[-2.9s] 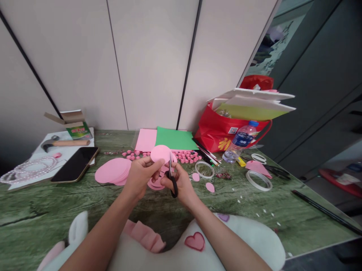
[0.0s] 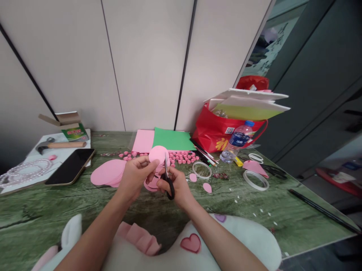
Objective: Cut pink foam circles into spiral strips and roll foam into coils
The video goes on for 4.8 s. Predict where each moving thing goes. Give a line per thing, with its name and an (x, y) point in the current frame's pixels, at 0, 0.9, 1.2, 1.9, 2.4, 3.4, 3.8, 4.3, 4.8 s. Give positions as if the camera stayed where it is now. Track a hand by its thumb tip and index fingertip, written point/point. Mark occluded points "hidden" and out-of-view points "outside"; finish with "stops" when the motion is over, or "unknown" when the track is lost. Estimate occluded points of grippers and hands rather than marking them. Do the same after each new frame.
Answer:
pink foam circle: (158, 156) (159, 158) (159, 157) (157, 156) (157, 154) (158, 155) (157, 157) (158, 158) (156, 164)

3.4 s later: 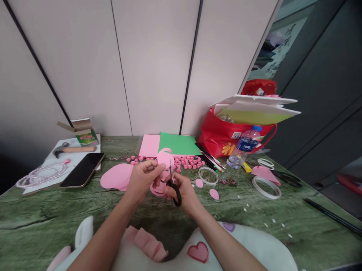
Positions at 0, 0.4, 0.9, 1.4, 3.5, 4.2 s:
black-handled scissors: (173, 184) (171, 186) (173, 185) (172, 184) (189, 178) (193, 175)
pink foam circle: (165, 160) (164, 162) (164, 163) (162, 169) (165, 183) (165, 183)
left hand: (166, 166)/(161, 174) (165, 165)/(162, 174) (164, 164)/(162, 172) (165, 168)/(161, 178) (118, 185)/(120, 177) (120, 185)/(120, 177)
right hand: (161, 191)/(166, 184) (159, 195)/(164, 184) (160, 192)/(164, 185) (160, 189)/(166, 180) (185, 185)/(186, 179) (189, 177)/(189, 173)

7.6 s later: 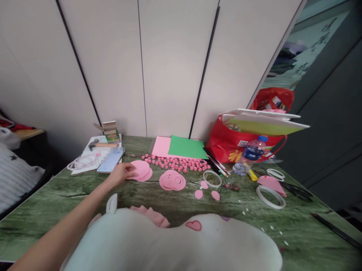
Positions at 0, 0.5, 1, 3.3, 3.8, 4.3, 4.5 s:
black-handled scissors: hidden hidden (206, 244) (189, 171) (192, 170) (184, 173) (176, 179)
pink foam circle: (137, 169) (139, 168) (137, 168) (175, 165) (178, 163) (162, 155) (166, 157)
left hand: (135, 175)/(134, 170) (137, 176)/(138, 176) (144, 169)/(144, 165) unknown

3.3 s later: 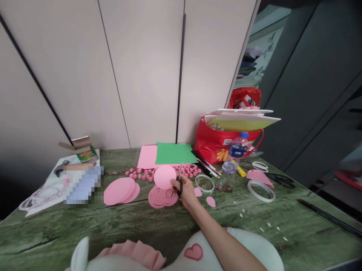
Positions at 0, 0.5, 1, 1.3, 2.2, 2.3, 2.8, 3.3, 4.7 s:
black-handled scissors: (180, 183) (183, 181) (174, 188) (166, 197) (170, 195) (170, 195) (170, 195) stops
pink foam circle: (165, 178) (167, 175) (148, 169) (152, 171) (154, 175) (155, 176) (154, 175) (157, 175) (158, 176)
right hand: (171, 180)/(174, 176) (173, 180)/(176, 174) (165, 192)/(166, 184) (156, 207)/(159, 194) (161, 200)/(162, 193) (161, 200)/(163, 194) (160, 199)/(165, 195) (161, 203)/(164, 191) (162, 201)/(166, 193)

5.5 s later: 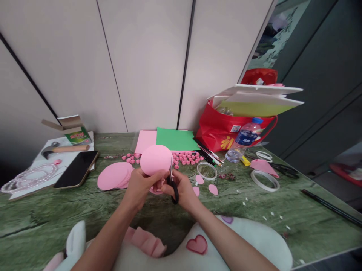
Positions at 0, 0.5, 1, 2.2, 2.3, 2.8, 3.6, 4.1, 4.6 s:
pink foam circle: (157, 160) (158, 160) (166, 161) (163, 165) stops
right hand: (161, 191)/(165, 181) (161, 189)/(167, 181) (164, 182)/(169, 178) (161, 186)/(167, 182) stops

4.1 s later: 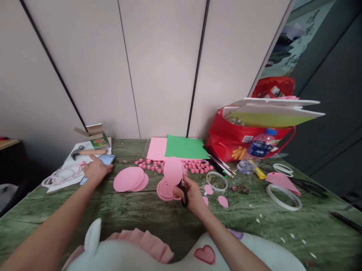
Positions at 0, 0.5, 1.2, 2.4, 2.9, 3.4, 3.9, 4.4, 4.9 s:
pink foam circle: (174, 171) (173, 170) (168, 171) (166, 170) (165, 171) (165, 171) (168, 169) stops
right hand: (171, 190)/(175, 185) (172, 190)/(176, 187) (170, 197)/(174, 189) (168, 198)/(175, 184) (169, 200)/(174, 185) (169, 198)/(174, 186) (170, 193)/(176, 186) stops

